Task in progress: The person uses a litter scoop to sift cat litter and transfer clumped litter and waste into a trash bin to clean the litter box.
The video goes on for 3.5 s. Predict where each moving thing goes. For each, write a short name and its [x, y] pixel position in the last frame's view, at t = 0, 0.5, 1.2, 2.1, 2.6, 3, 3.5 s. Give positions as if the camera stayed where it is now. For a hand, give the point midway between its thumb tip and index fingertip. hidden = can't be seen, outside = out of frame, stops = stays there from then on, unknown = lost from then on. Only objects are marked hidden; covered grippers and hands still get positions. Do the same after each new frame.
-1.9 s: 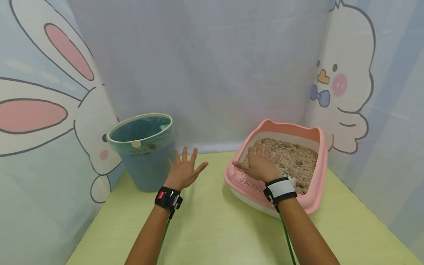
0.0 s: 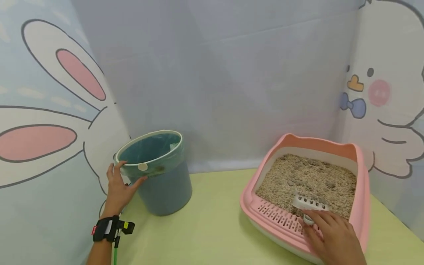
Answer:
blue trash bin with green liner: [156, 172] [158, 171] [175, 173] [201, 175] stops
left hand: [140, 169] [144, 170] [159, 172] [183, 175] [183, 174] [212, 185] [299, 234]

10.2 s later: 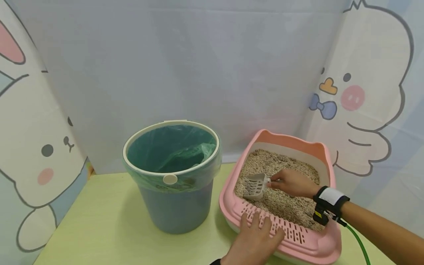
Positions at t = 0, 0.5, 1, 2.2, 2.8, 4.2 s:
white slotted litter scoop: [256, 186] [255, 175] [274, 165] [278, 157] [277, 159] [258, 134]
left hand: [282, 237] [285, 240] [282, 238] [285, 242] [285, 244] [287, 248]
right hand: [270, 185] [273, 179] [296, 173] [305, 171] [305, 170] [291, 142]

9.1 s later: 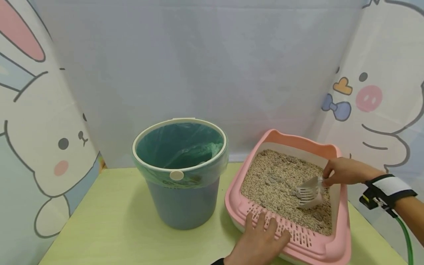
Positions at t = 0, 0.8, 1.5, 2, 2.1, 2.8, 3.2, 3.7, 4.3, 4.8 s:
white slotted litter scoop: [310, 193] [302, 187] [295, 183] [291, 182] [289, 181] [272, 179] [269, 178] [264, 176] [264, 173] [270, 164]
right hand: [324, 184] [315, 182] [308, 178] [304, 176] [302, 175] [285, 176] [282, 176] [278, 174] [283, 173] [292, 168]

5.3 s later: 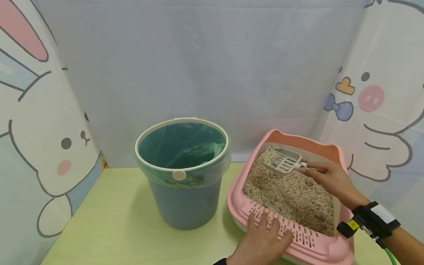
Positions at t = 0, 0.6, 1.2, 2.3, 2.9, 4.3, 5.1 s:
white slotted litter scoop: [280, 160] [288, 156] [293, 149] [292, 157] [287, 160] [273, 141] [191, 142]
right hand: [306, 167] [314, 172] [322, 168] [320, 169] [317, 171] [306, 148] [221, 141]

